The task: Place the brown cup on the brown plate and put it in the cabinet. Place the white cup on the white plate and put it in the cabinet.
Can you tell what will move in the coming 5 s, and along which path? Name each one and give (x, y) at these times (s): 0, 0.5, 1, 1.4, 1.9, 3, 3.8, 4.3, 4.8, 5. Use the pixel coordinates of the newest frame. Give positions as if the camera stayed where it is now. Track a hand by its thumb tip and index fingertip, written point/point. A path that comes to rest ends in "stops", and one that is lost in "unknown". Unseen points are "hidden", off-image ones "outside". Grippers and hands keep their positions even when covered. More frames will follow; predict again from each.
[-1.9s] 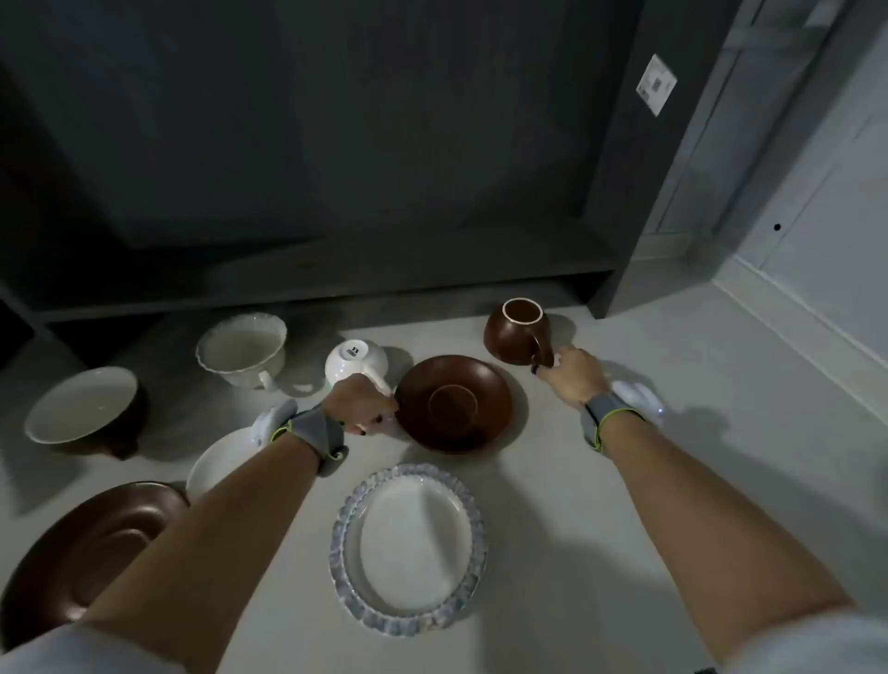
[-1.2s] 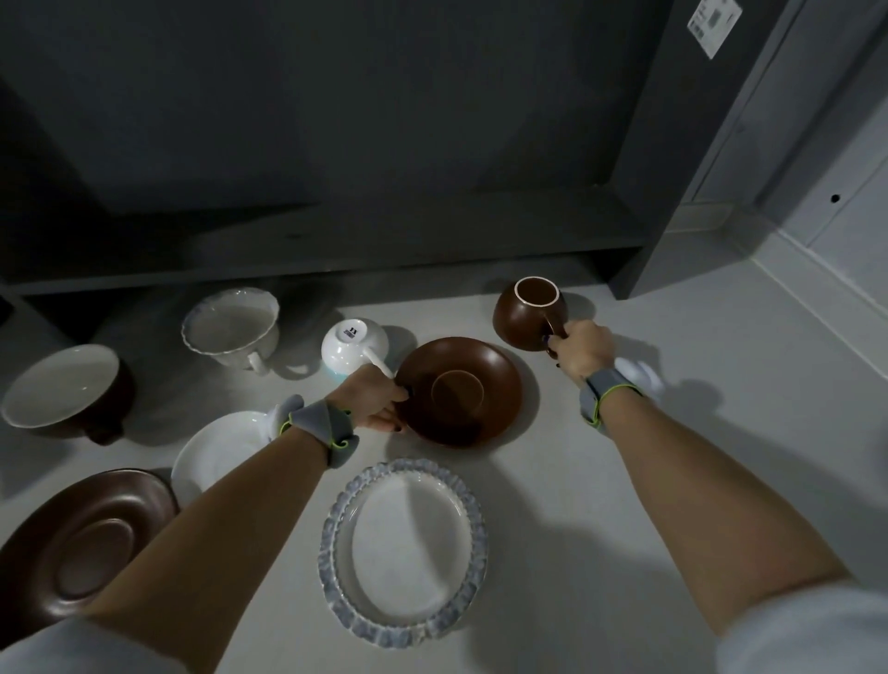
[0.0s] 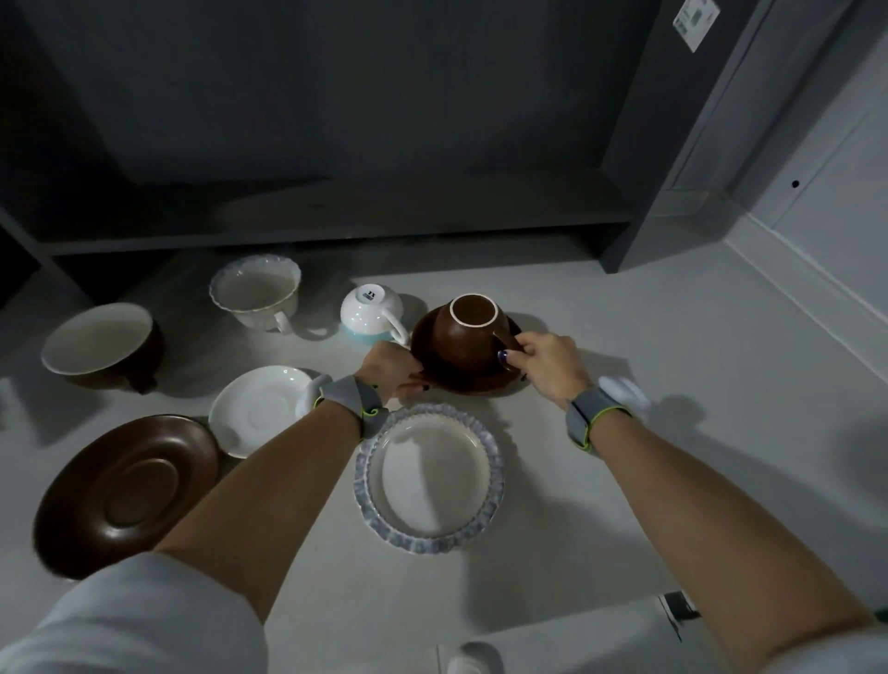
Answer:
brown cup: (470, 333) (470, 335) (472, 334) (483, 325) (524, 255) (555, 178) (559, 170) stops
brown plate: (466, 350) (469, 351) (471, 350) (482, 341) (521, 277) (552, 198) (558, 186) stops
left hand: (417, 368)/(423, 368) (415, 359)/(421, 361) (421, 355)/(424, 351) (429, 347)/(432, 343) (466, 276)/(465, 279) (507, 185)/(499, 193) (479, 183)/(481, 188) (351, 256)/(353, 263) (235, 350)/(228, 364) (214, 372)/(205, 383)
right hand: (503, 350)/(505, 349) (527, 322)/(528, 342) (521, 345)/(526, 349) (534, 333)/(538, 341) (584, 279)/(587, 281) (609, 191)/(604, 202) (607, 204)/(613, 209) (501, 270)/(497, 277) (426, 312)/(425, 319) (406, 325)/(409, 322)

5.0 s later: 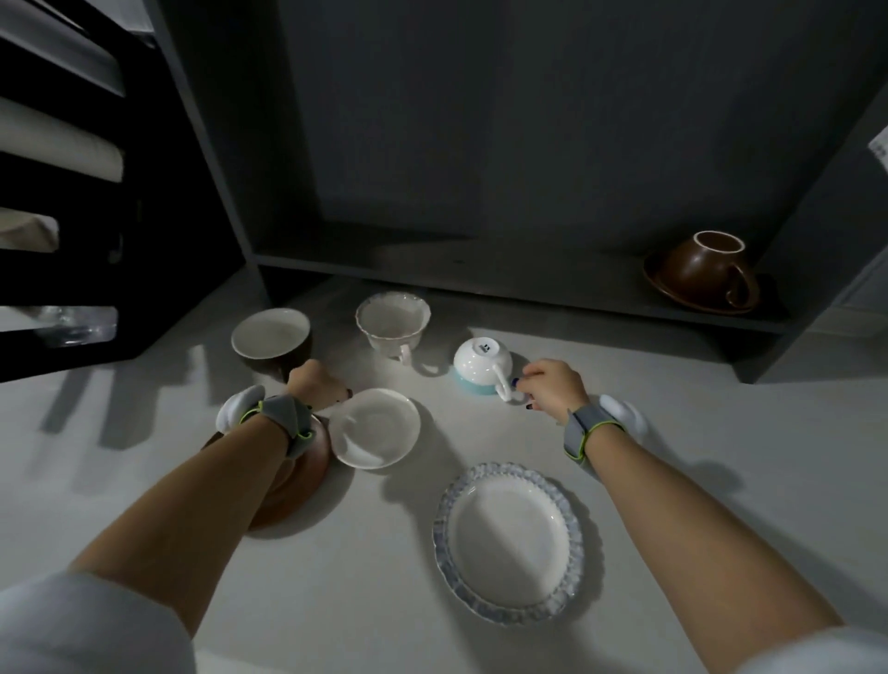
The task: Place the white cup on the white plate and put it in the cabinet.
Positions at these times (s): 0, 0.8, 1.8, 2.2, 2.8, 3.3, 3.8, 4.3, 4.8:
white cup with teal band: (481, 364) (482, 362) (423, 404) (423, 411) (425, 413) (460, 377) (557, 293) (582, 263) (572, 258)
small white plate: (373, 428) (397, 431) (422, 423) (422, 423) (424, 422) (458, 385) (556, 300) (581, 270) (570, 266)
left hand: (344, 382)/(333, 388) (362, 409)/(357, 416) (379, 405)/(381, 417) (378, 417)/(383, 418) (376, 418)/(381, 417) (412, 380)/(419, 377) (510, 294)/(507, 295) (538, 259)/(536, 263) (531, 250)/(531, 255)
right hand: (514, 383)/(517, 380) (504, 381)/(502, 390) (462, 415)/(462, 416) (455, 424)/(459, 421) (470, 413)/(465, 411) (507, 379)/(506, 379) (598, 307)/(604, 309) (627, 274)/(633, 268) (614, 269)/(608, 270)

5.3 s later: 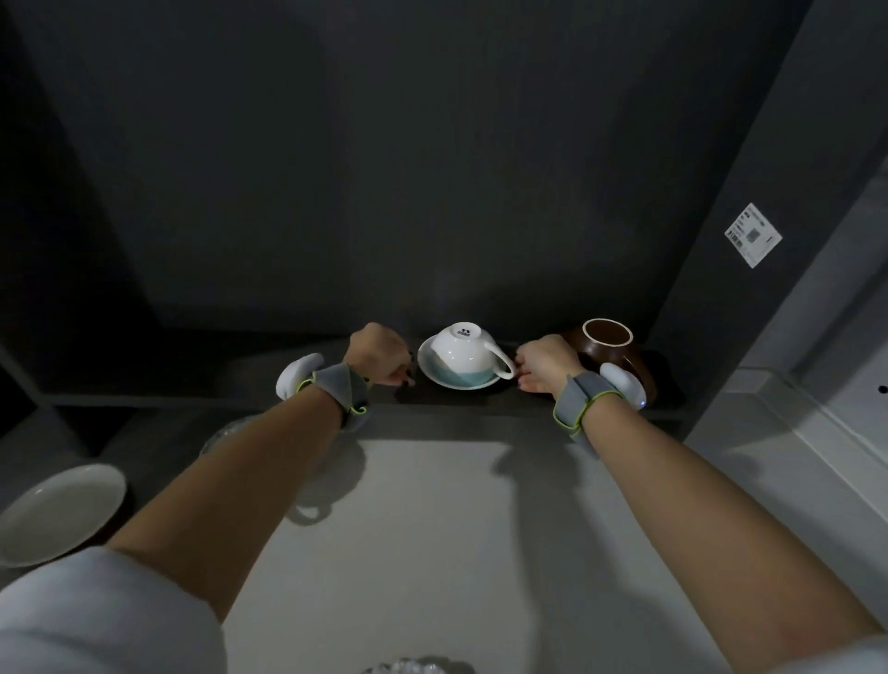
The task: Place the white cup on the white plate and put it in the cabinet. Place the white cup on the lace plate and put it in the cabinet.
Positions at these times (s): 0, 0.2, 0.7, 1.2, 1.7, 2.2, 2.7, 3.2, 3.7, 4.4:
white scalloped cup: (225, 436) (225, 436) (225, 436) (225, 436) (250, 464) (251, 466) (242, 482) (238, 471) (327, 516) (363, 588)
lace-rimmed plate: (407, 668) (407, 668) (407, 668) outside outside (390, 602) (389, 571) (388, 571) (388, 569) (397, 576)
left hand: (402, 339)/(405, 341) (370, 370)/(375, 371) (277, 461)/(287, 470) (279, 512)/(274, 520) (279, 502)/(278, 498) (272, 499)/(269, 502) (236, 514)/(242, 525) (219, 494)/(211, 516) (303, 558)/(299, 558) (306, 640)/(315, 648)
right hand: (520, 355)/(520, 358) (526, 363)/(520, 375) (481, 490)/(488, 501) (413, 665)/(413, 666) (406, 671)/(412, 671) (430, 576)/(429, 567) (428, 556)/(430, 548) (423, 554)/(431, 550) (439, 549)/(438, 553) (447, 560)/(438, 560)

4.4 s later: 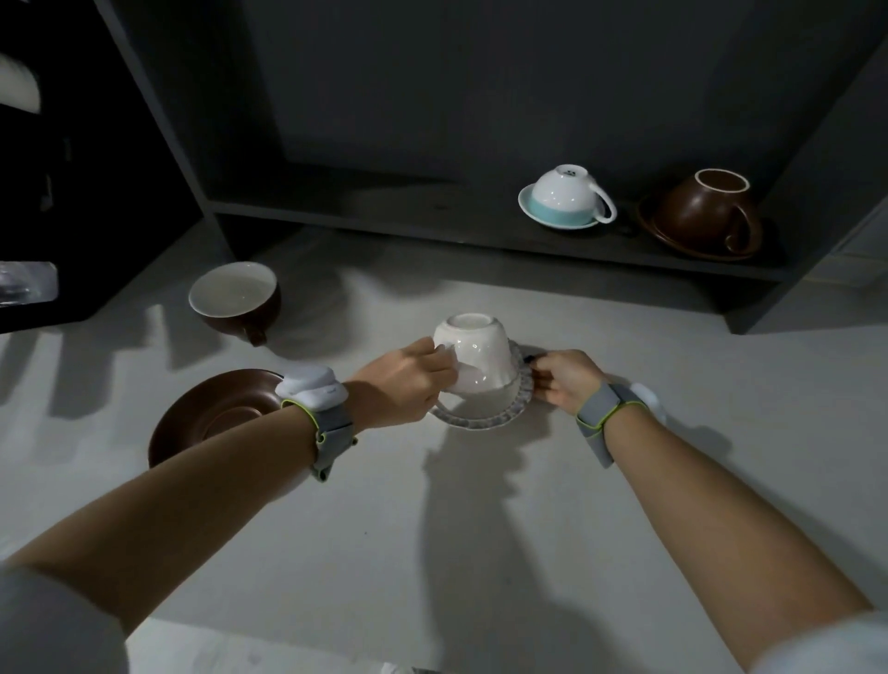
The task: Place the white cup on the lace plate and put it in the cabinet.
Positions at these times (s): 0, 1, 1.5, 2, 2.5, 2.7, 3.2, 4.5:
white scalloped cup: (473, 353) (465, 368) (466, 369) (467, 371) (461, 361) (452, 323) (437, 196) (450, 182)
lace-rimmed plate: (480, 385) (472, 379) (470, 380) (467, 381) (464, 374) (454, 337) (437, 218) (449, 198)
left hand: (423, 391)/(432, 393) (431, 403)/(429, 414) (430, 410)/(436, 416) (400, 360)/(402, 369) (402, 378)/(407, 373) (397, 340)/(395, 336) (374, 212)/(376, 204) (379, 193)/(382, 189)
right hand: (529, 370)/(524, 363) (526, 378)/(519, 365) (525, 376)/(522, 368) (526, 384)/(525, 378) (521, 382)/(522, 377) (514, 346)/(514, 340) (501, 227)/(499, 219) (507, 199)/(506, 202)

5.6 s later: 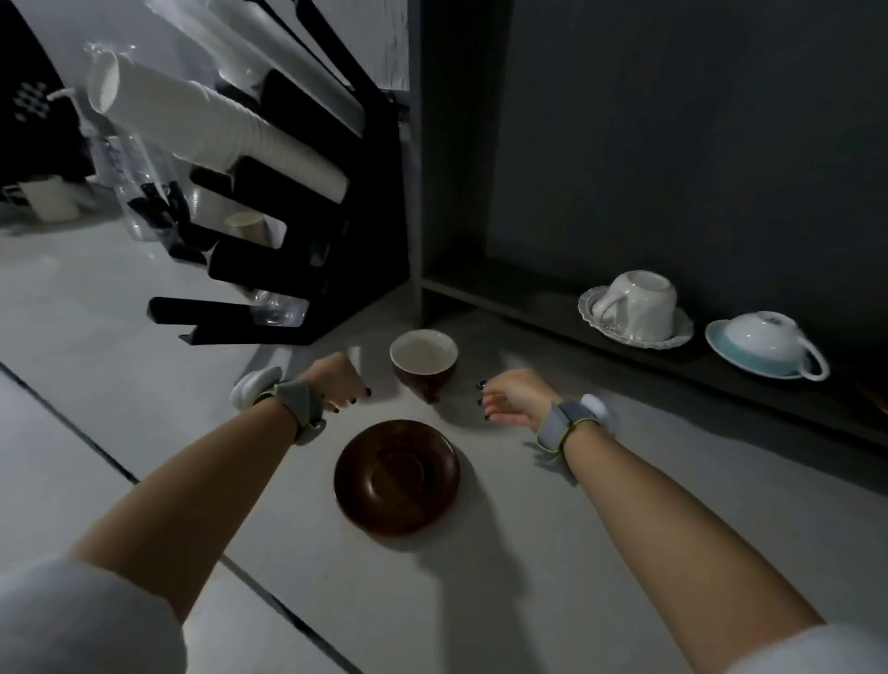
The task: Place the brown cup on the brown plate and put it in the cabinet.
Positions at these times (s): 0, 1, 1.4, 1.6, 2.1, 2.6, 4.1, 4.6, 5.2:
brown cup with white interior: (423, 363) (427, 355) (458, 350) (464, 374) (456, 390) (434, 414) (436, 426) stops
brown plate: (397, 475) (404, 463) (425, 438) (433, 433) stops
left hand: (367, 392)/(356, 399) (352, 433)/(355, 443) (372, 432)/(373, 441) (382, 437)/(389, 436) (381, 442)/(390, 445) (383, 446)/(392, 448) (383, 448)/(390, 450) (386, 443)/(389, 440) (383, 445)/(390, 439)
right hand: (482, 388)/(483, 391) (437, 384)/(431, 385) (478, 384)/(479, 399) (493, 397)/(495, 393) (507, 449)/(509, 436) (492, 467)/(489, 467) (496, 457)/(491, 457) (497, 419)/(494, 418) (489, 443)/(487, 439)

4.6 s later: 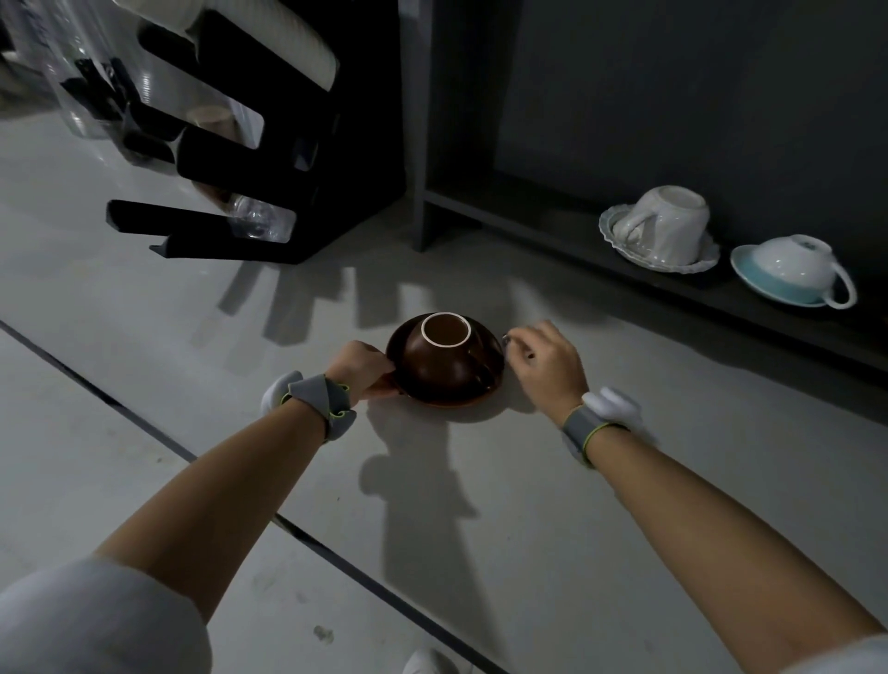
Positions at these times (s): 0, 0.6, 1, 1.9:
brown cup with white interior: (445, 352) (444, 349) (469, 294) (524, 186)
brown plate: (444, 361) (446, 361) (472, 310) (519, 205)
left hand: (392, 368)/(397, 365) (388, 371)/(396, 365) (410, 316)/(420, 314) (473, 184)/(470, 184)
right hand: (512, 345)/(507, 344) (498, 369)/(494, 366) (526, 318)/(530, 317) (580, 210)/(579, 208)

